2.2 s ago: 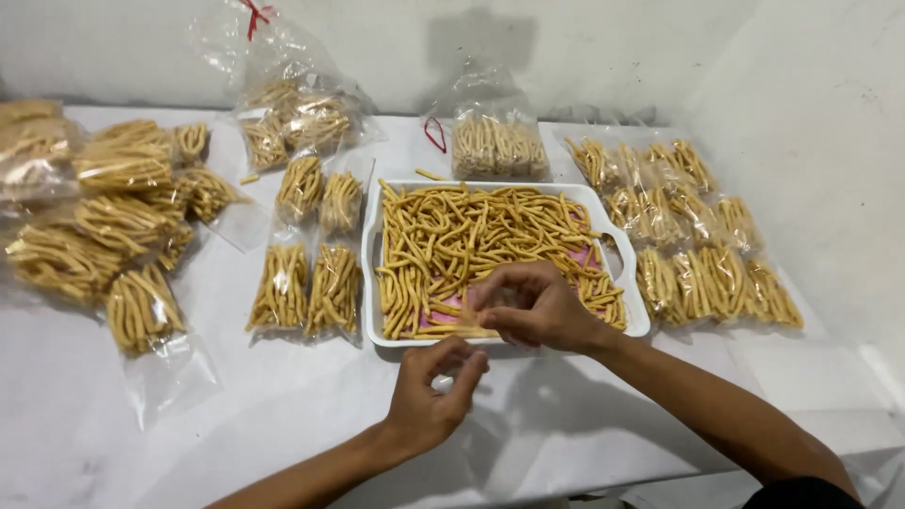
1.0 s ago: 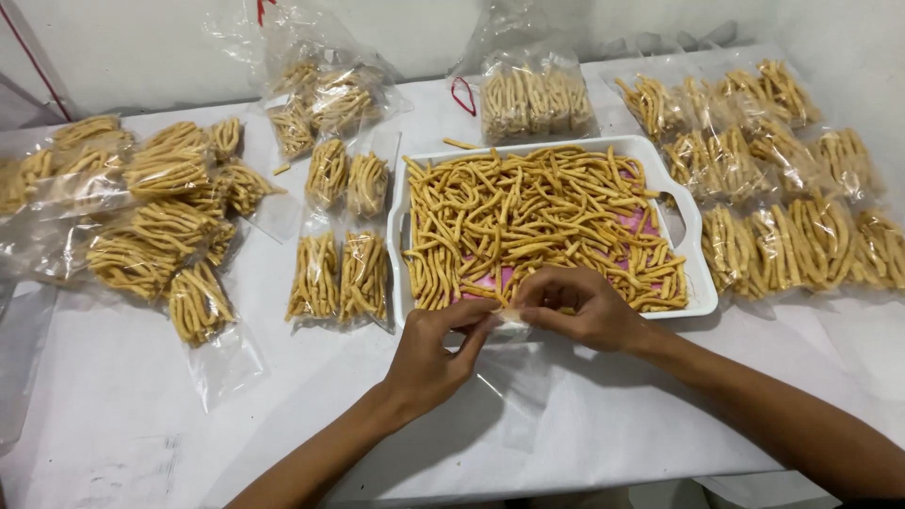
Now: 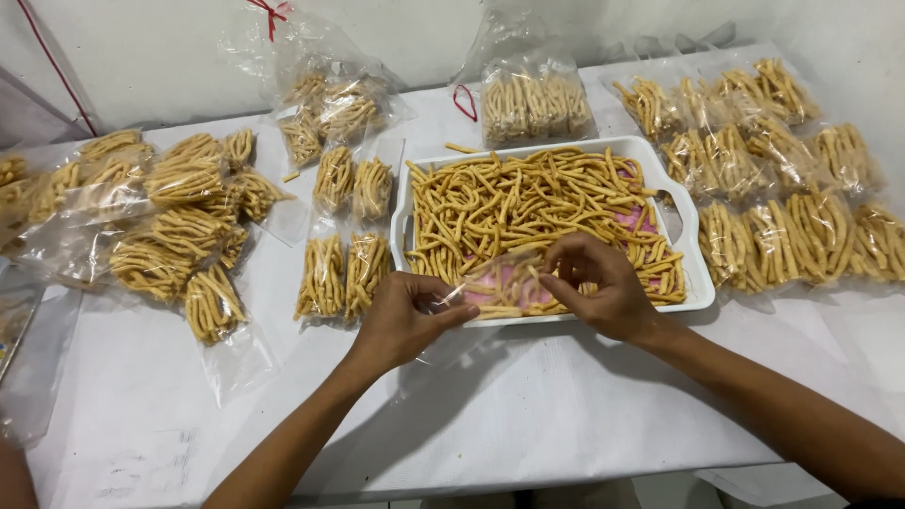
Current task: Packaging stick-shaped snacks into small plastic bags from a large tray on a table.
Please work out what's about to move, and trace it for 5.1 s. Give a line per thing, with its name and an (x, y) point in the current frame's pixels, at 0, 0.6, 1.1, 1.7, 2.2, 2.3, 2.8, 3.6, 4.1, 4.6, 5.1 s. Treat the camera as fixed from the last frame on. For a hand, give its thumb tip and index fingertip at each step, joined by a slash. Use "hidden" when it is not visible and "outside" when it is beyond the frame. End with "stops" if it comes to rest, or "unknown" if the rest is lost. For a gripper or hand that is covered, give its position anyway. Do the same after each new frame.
small clear plastic bag: (478, 308) (468, 298) (465, 323) (464, 363) (450, 320) (461, 329) (453, 329) (475, 337) (471, 350) (412, 313) (416, 305)
left hand: (476, 318)/(464, 308) (465, 288)/(451, 314) (438, 299)/(459, 289) (477, 378)/(490, 328) (422, 328)/(419, 324) (422, 330)/(413, 326) (401, 349)/(400, 284) (475, 351)/(452, 330) (474, 374)/(477, 321) (437, 321)/(419, 282) (435, 304)/(416, 271)
right hand: (544, 277)/(542, 268) (538, 299)/(525, 294) (512, 344)/(494, 319) (458, 409)/(446, 366) (489, 374)/(447, 354) (486, 378)/(444, 353) (499, 373)/(459, 358) (575, 288)/(584, 232) (545, 247)/(540, 229) (559, 215)/(561, 201) (574, 214)/(568, 208)

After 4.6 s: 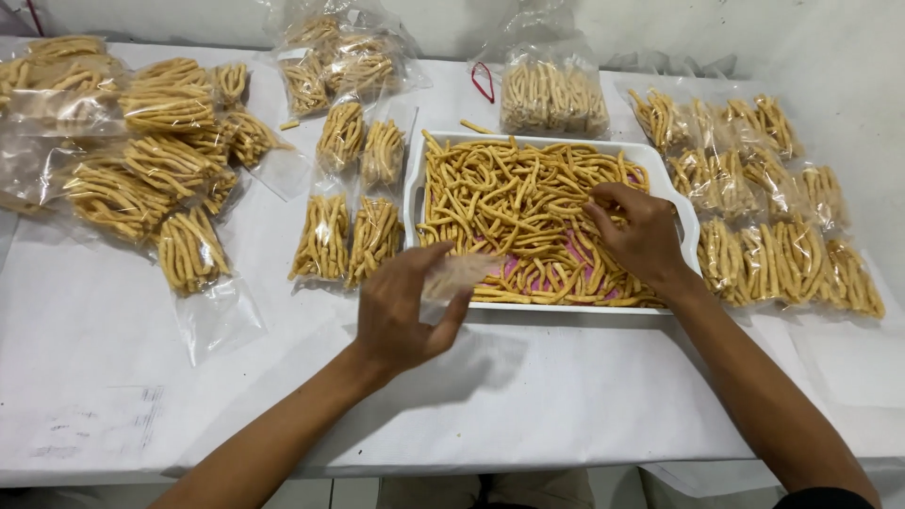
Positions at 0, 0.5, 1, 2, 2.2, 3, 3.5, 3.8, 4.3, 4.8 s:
small clear plastic bag: (445, 283) (441, 276) (468, 322) (473, 297) (493, 287) (474, 274) (483, 274) (486, 278) (496, 293) (515, 317)
yellow snack stick: hidden (607, 213) (614, 206) (493, 294) (482, 295) hidden hidden hidden hidden hidden
yellow snack stick: hidden hidden hidden hidden hidden (560, 240) (596, 234) (565, 262) (532, 283) (497, 323)
left hand: (469, 294)/(458, 252) (461, 278)/(446, 241) (509, 331)/(486, 270) (494, 304)/(474, 258) (472, 288)/(462, 247) (475, 293)/(452, 237) (489, 299)/(461, 244) (490, 302)/(464, 249) (494, 313)/(477, 262) (512, 328)/(506, 285)
right hand: (584, 206)/(589, 192) (601, 207)/(597, 200) (641, 190)/(642, 171) (519, 328)/(524, 322) (561, 316)/(557, 307) (571, 245)/(567, 233) (626, 226)/(622, 224) (588, 261)/(603, 252) (561, 286)/(573, 281) (528, 322)/(532, 314)

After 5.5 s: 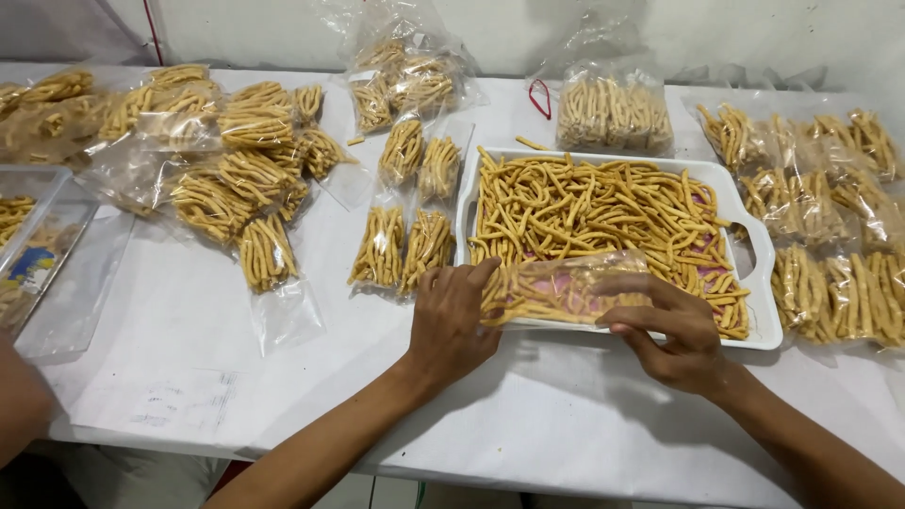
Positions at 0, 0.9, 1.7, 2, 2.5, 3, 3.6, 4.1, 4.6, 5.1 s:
small clear plastic bag: (559, 290) (568, 306) (542, 333) (528, 349) (531, 364) (531, 370) (523, 361) (526, 342) (523, 337) (521, 328)
yellow snack stick: (495, 320) (511, 329) (491, 342) hidden hidden hidden hidden hidden hidden hidden
left hand: (500, 303)/(497, 258) (496, 299)/(524, 265) (530, 354)/(524, 298) (532, 363)/(526, 310) (538, 386)/(542, 332) (549, 375)/(530, 335) (545, 384)/(535, 327) (528, 378)/(519, 322) (536, 369)/(524, 322) (513, 350)/(531, 301)
right hand: (610, 322)/(600, 326) (605, 337)/(562, 344) (585, 379)/(567, 359) (566, 395)/(533, 367) (559, 416)/(524, 387) (631, 259)/(633, 222) (636, 250)/(635, 237) (662, 274)/(654, 256) (657, 254)/(666, 223) (667, 243)/(665, 231)

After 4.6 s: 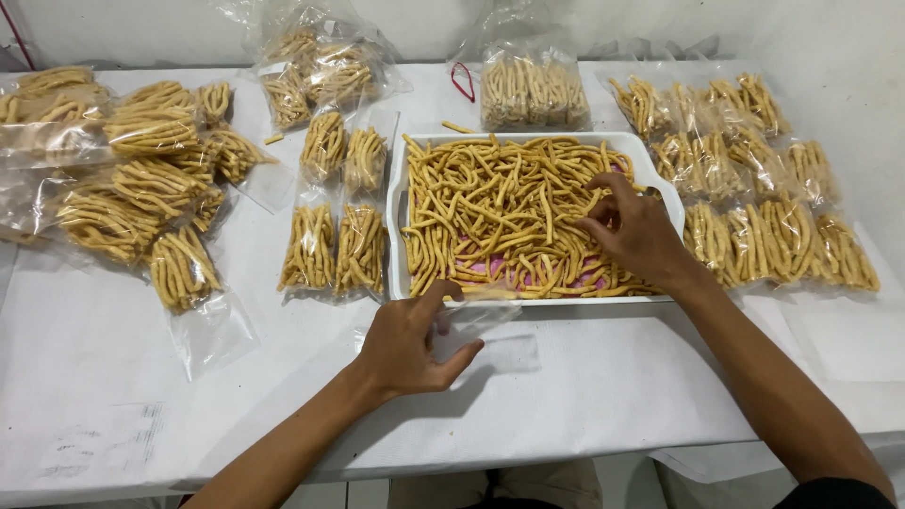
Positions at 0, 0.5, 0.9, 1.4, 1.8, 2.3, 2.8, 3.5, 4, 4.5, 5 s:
small clear plastic bag: (460, 318) (458, 310) (455, 308) (466, 318) (467, 311) (476, 313) (500, 281) (514, 263) (483, 277) (472, 275) (479, 279)
yellow snack stick: hidden hidden hidden hidden hidden hidden (438, 321) (444, 306) (422, 306) (413, 302) (427, 307)
yellow snack stick: (574, 221) (565, 211) (528, 265) (502, 295) (571, 259) (489, 294) (447, 312) (458, 296) (427, 298) (419, 294) (438, 301)
left hand: (475, 347)/(460, 303) (453, 333)/(463, 281) (446, 333)/(458, 278) (452, 335)/(471, 284) (457, 333)/(463, 280) (454, 324)/(465, 284) (451, 308)/(439, 267) (429, 285)/(432, 264) (397, 255)/(409, 233) (384, 265)/(388, 249) (408, 267)/(407, 249)
right hand: (582, 223)/(585, 193) (585, 211)/(582, 200) (556, 268)/(556, 260) (530, 298)/(530, 294) (596, 258)/(601, 255) (525, 338)/(512, 314) (552, 323)/(531, 295) (570, 281)/(557, 276) (555, 294)/(557, 286) (537, 316)/(536, 311) (532, 323)/(514, 322)

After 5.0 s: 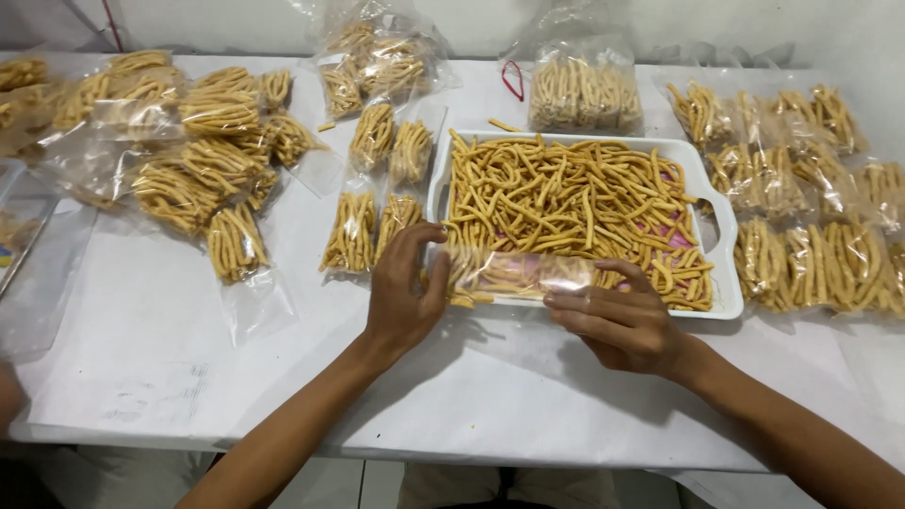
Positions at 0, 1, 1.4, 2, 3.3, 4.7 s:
small clear plastic bag: (516, 279) (499, 349) (494, 349) (493, 349) (508, 351) (514, 348)
left hand: (446, 261)/(447, 243) (526, 366)/(514, 326) (532, 367)/(519, 320) (529, 369)/(519, 312) (537, 376)/(509, 332) (503, 339)/(514, 295)
right hand: (567, 328)/(549, 326) (627, 265)/(635, 245) (621, 254)/(621, 223) (543, 266)/(539, 210) (601, 290)/(604, 216) (604, 253)/(596, 239)

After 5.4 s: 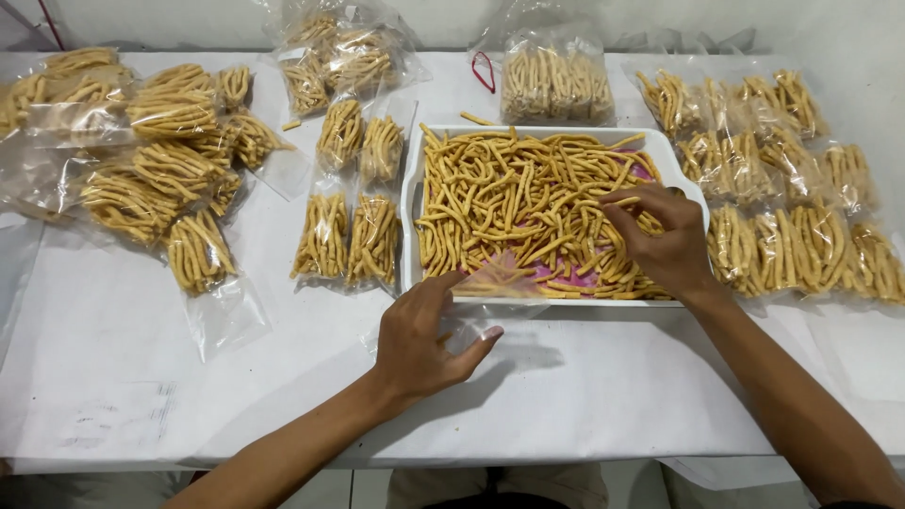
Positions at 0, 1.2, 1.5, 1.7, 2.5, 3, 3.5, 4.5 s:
small clear plastic bag: (474, 300) (483, 305) (482, 307) (492, 310) (518, 305) (519, 311) (526, 283) (521, 332)
yellow snack stick: (583, 205) (525, 300) (503, 324) (496, 320) (496, 320) (488, 325) (486, 311) hidden
left hand: (494, 329)/(464, 277) (505, 328)/(478, 279) (511, 340)/(486, 291) (511, 338)/(487, 288) (482, 323)/(479, 295) (479, 326)/(480, 294) (457, 301)/(464, 259) (518, 356)/(512, 288)
right hand: (605, 210)/(597, 200) (568, 293)/(576, 280) (548, 331)/(535, 317) (537, 328)/(533, 323) (563, 305)/(543, 310) (567, 324)/(524, 320) (603, 285)/(563, 295) (575, 383)/(549, 349)

